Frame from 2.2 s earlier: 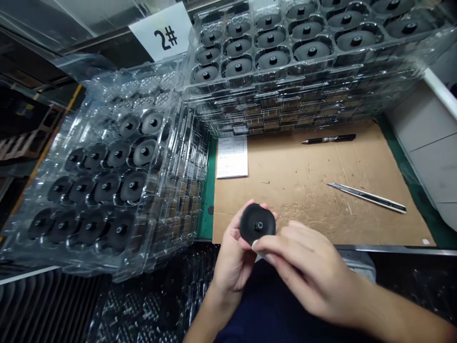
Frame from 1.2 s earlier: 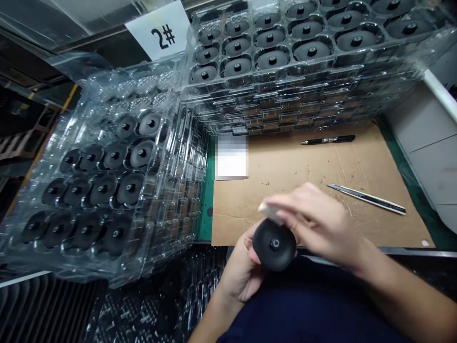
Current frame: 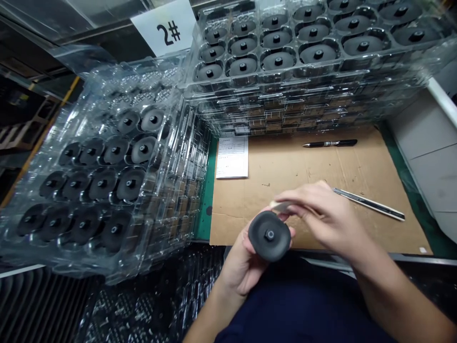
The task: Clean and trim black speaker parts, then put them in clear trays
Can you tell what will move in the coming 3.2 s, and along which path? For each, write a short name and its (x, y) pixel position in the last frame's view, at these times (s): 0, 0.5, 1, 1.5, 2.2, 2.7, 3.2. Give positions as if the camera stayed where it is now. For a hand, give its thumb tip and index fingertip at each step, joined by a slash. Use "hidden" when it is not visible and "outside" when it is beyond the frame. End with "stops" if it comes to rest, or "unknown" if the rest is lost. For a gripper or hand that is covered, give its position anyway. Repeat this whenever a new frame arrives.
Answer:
black oval speaker part: (269, 235) (267, 231) (265, 229) (263, 228) (268, 225) (268, 225) (258, 218)
cream wedge-shaped sponge: (280, 206) (298, 203) (248, 230) (286, 211) stops
silver utility knife: (370, 204) (370, 204) (370, 204) (370, 204) (368, 205) (331, 203) (288, 228)
left hand: (258, 236)/(274, 213) (253, 236)/(266, 208) unknown
right hand: (292, 211)/(275, 208) (300, 213)/(292, 199) (270, 245)/(251, 228) (290, 212)/(281, 205) (334, 193)/(331, 190) (324, 203)/(319, 196) (299, 235)/(285, 221)

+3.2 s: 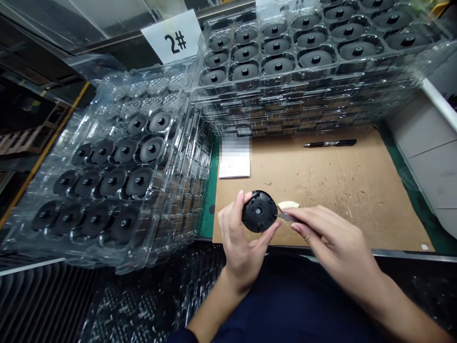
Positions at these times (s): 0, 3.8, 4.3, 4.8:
silver utility knife: (288, 217) (341, 200) stops

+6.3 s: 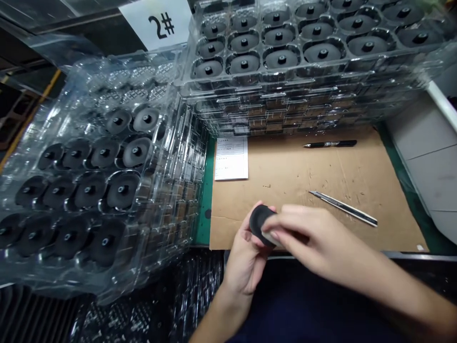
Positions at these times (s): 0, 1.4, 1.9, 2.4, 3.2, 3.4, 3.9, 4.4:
black oval speaker part: (263, 225) hidden (273, 229) (261, 206) (267, 219) (264, 222) (264, 214) (261, 214)
cream wedge-shaped sponge: (271, 236) (259, 239) (293, 190) (292, 219) (265, 234) (267, 232) (273, 228) (270, 223)
right hand: (270, 232)/(255, 233) (289, 242)/(264, 242) (294, 189)/(283, 181) (290, 223)/(284, 216) (278, 240)/(258, 225) (277, 229)/(257, 214) (291, 237)/(272, 221) (289, 233)/(271, 215)

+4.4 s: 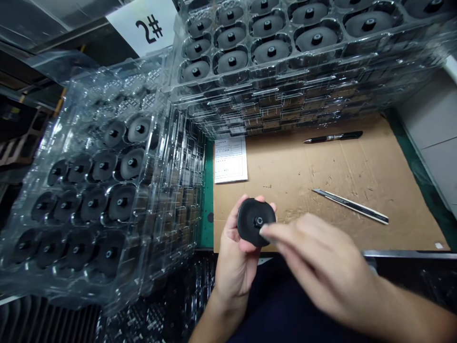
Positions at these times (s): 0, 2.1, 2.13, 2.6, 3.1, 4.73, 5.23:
black oval speaker part: (257, 222) (271, 254) (272, 246) (267, 235) (258, 247) (256, 225) (271, 238)
cream wedge-shaped sponge: (266, 232) hidden hidden (290, 214) hidden (255, 248) (259, 207)
left hand: (251, 239)/(246, 199) (257, 250)/(272, 232) (254, 250)/(271, 228) (246, 244)/(268, 211) (252, 243)/(261, 208) (265, 240)/(251, 202) (273, 246)/(259, 207)
right hand: (287, 242)/(267, 224) (279, 238)/(256, 244) (282, 225)/(260, 228) (296, 217)/(284, 211) (271, 234)/(247, 229) (273, 262)/(249, 248) (283, 235)/(263, 224)

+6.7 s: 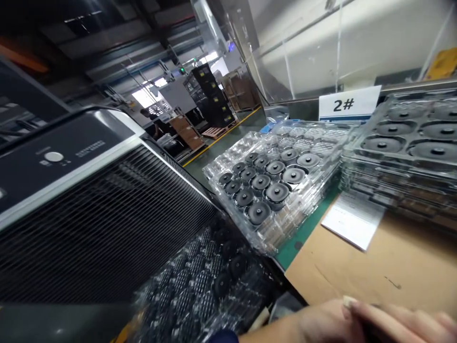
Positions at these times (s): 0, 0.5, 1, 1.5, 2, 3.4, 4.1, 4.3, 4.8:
black oval speaker part: (402, 331) (391, 341) (399, 334) (370, 293) (401, 287) (404, 305) (221, 275) (212, 263) (215, 268)
cream wedge-shaped sponge: hidden hidden (398, 304) (448, 330) (356, 282) (421, 342) stops

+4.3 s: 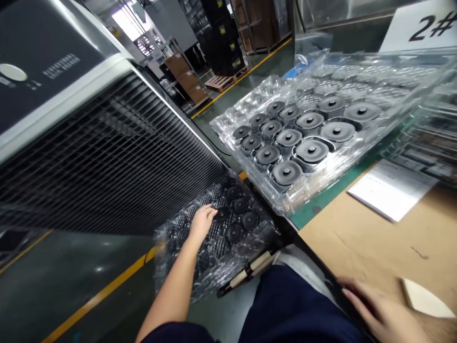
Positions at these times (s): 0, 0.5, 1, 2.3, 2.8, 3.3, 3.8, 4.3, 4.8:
black oval speaker part: hidden hidden hidden hidden hidden hidden outside (422, 294) (375, 247)
cream wedge-shaped sponge: (426, 299) (426, 299) (418, 293) outside outside outside outside outside (431, 315)
left hand: (219, 211)/(218, 207) (226, 220)/(226, 213) (305, 276)/(312, 273) unknown
right hand: (346, 295)/(339, 286) (350, 297)/(341, 286) (398, 291)/(406, 273) unknown

